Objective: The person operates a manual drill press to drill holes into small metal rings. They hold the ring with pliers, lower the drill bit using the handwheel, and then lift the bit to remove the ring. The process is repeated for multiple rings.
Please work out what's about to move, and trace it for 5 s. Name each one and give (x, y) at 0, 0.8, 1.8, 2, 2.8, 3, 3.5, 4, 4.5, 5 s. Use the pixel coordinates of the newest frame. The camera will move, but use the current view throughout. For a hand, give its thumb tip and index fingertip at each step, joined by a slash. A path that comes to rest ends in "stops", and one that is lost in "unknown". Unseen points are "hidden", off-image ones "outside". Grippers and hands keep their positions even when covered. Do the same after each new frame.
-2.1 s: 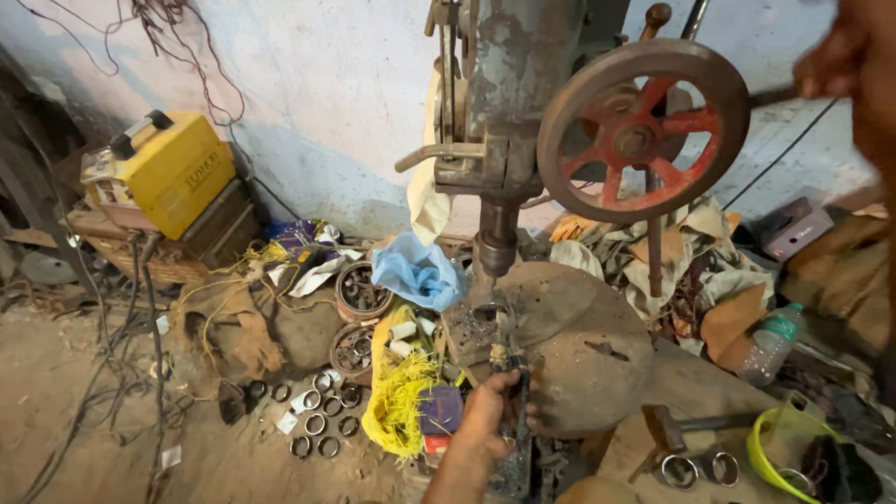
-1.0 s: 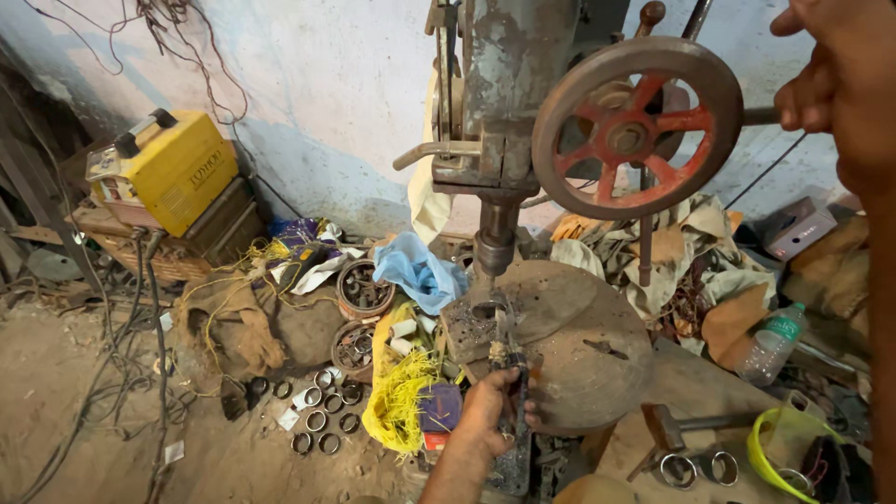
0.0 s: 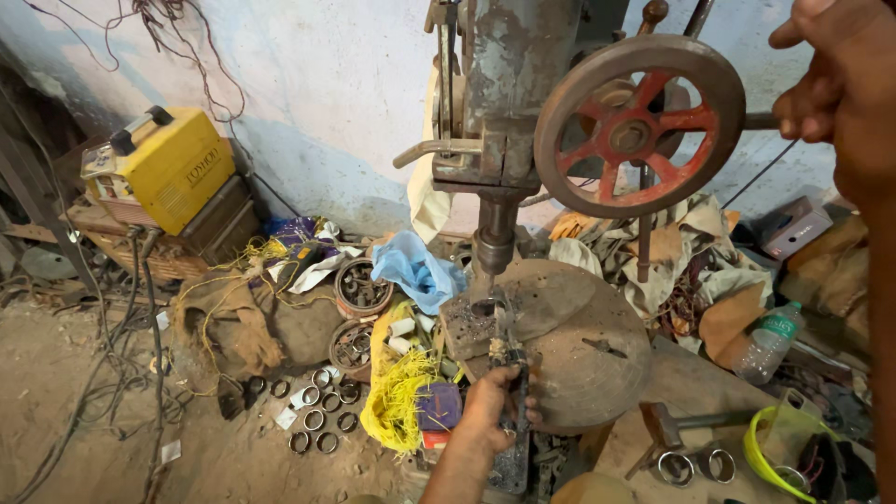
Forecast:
drill press feed lever: (760, 120) (761, 131) (707, 209) (765, 136) (767, 129) (765, 129) (778, 131) (689, 233) (695, 225) (693, 224)
left hand: (519, 358)/(537, 359) (520, 360)/(538, 354) (522, 353)/(539, 355) (523, 351)/(540, 355) (523, 348)/(543, 342) (520, 351)/(539, 344) (521, 356)/(540, 352) (518, 359)/(536, 360) stops
right hand: (812, 26)/(788, 44) (813, 35)/(796, 65) (757, 203)/(735, 224) (766, 69)/(747, 101) (690, 126)/(684, 217) (709, 110)/(677, 148) (724, 81)/(715, 104) (754, 234)/(734, 235) (744, 271)/(726, 272) (747, 264)/(726, 261)

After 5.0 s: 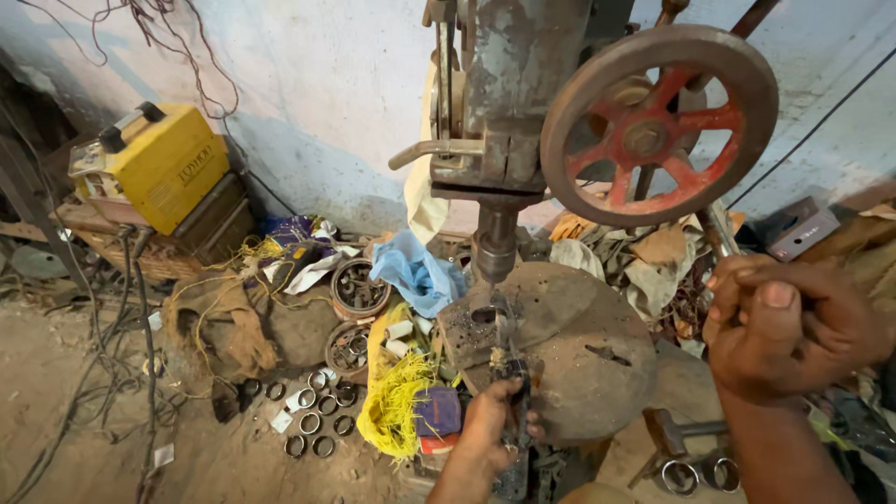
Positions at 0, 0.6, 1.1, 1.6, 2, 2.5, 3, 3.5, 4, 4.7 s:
drill press feed lever: (717, 232) (714, 231) (715, 232) (708, 234) (714, 227) (712, 210) (703, 215) (702, 218) (692, 217) (693, 207)
right hand: (778, 278)/(752, 273) (778, 281)/(747, 281) (773, 279)/(742, 276) (759, 297)/(732, 282) (714, 270)/(702, 267) (614, 314)/(604, 275) (626, 327)/(631, 297) (629, 348)/(616, 300) (613, 322)/(617, 285) (624, 313)/(648, 277)

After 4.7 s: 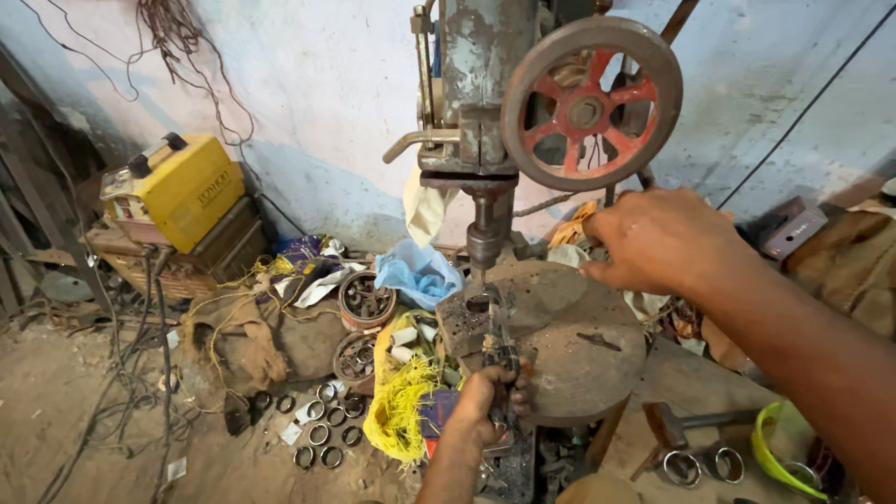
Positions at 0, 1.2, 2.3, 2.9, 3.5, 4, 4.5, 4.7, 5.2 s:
left hand: (522, 359)/(533, 354) (523, 360)/(535, 352) (522, 363)/(538, 354) (525, 367)/(543, 355) (532, 368)/(544, 373) (529, 366)/(549, 360) (524, 366)/(544, 355) stops
right hand: (594, 277)/(616, 247) (595, 290)/(600, 254) (587, 273)/(593, 238) (592, 263)/(601, 238) (586, 250)/(597, 225) (593, 253)/(600, 223) stops

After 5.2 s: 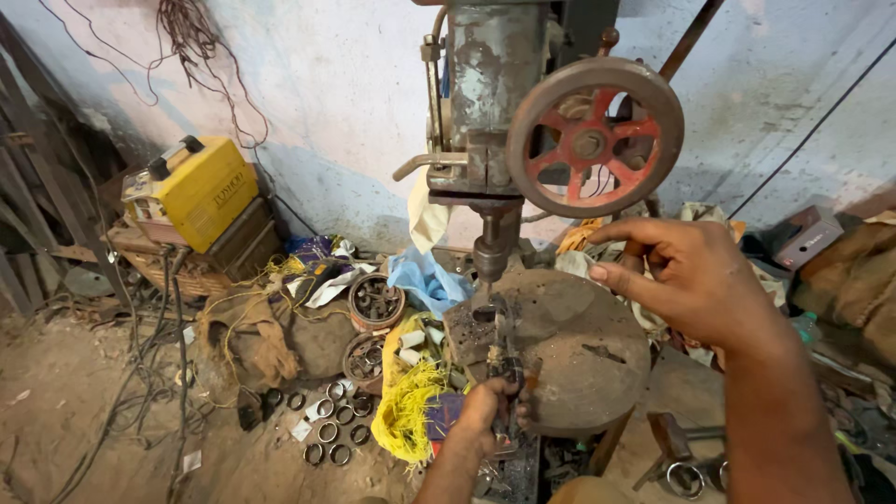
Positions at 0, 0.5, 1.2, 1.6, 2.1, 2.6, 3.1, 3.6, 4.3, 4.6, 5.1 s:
drill press feed lever: (654, 207) (653, 207) (691, 172) (688, 142) (664, 236) stops
right hand: (593, 274)/(598, 246) (599, 273)/(602, 244) (740, 122)/(731, 145) (703, 60)/(708, 88) (681, 278)/(676, 281) (687, 281)/(678, 279) stops

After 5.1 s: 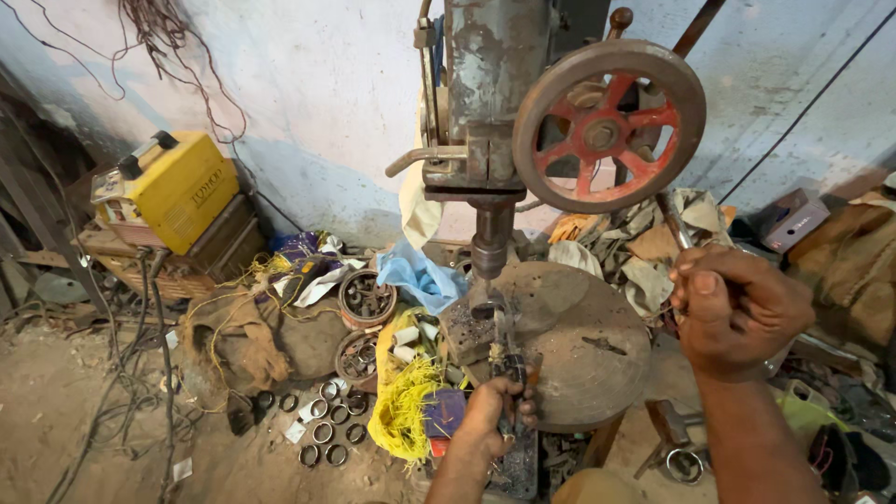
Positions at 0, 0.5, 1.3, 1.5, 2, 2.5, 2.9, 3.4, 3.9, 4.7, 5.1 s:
drill press feed lever: (675, 224) (676, 225) (675, 216) (672, 202) (667, 208) (661, 216) stops
right hand: (707, 271)/(691, 272) (710, 271)/(693, 271) (677, 250)/(669, 255) (619, 278)/(619, 262) (600, 289)/(591, 255) (591, 283)/(593, 259) (590, 289)/(597, 264) (593, 287)/(600, 261) (592, 280)/(609, 262) stops

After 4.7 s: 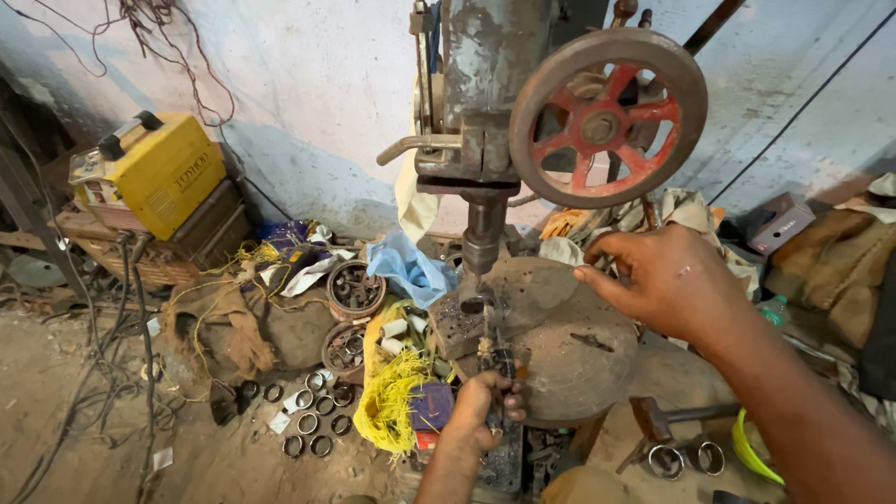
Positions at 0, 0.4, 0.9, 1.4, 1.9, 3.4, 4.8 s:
drill press feed lever: (650, 213) (649, 212) (650, 213) (651, 213) (650, 213) (649, 215) (677, 186)
right hand: (582, 276)/(599, 258) (583, 275)/(599, 257) (583, 275)/(597, 256) (584, 275)/(599, 259) (584, 274)/(598, 257) (585, 280)/(596, 257) (695, 197)/(708, 195)

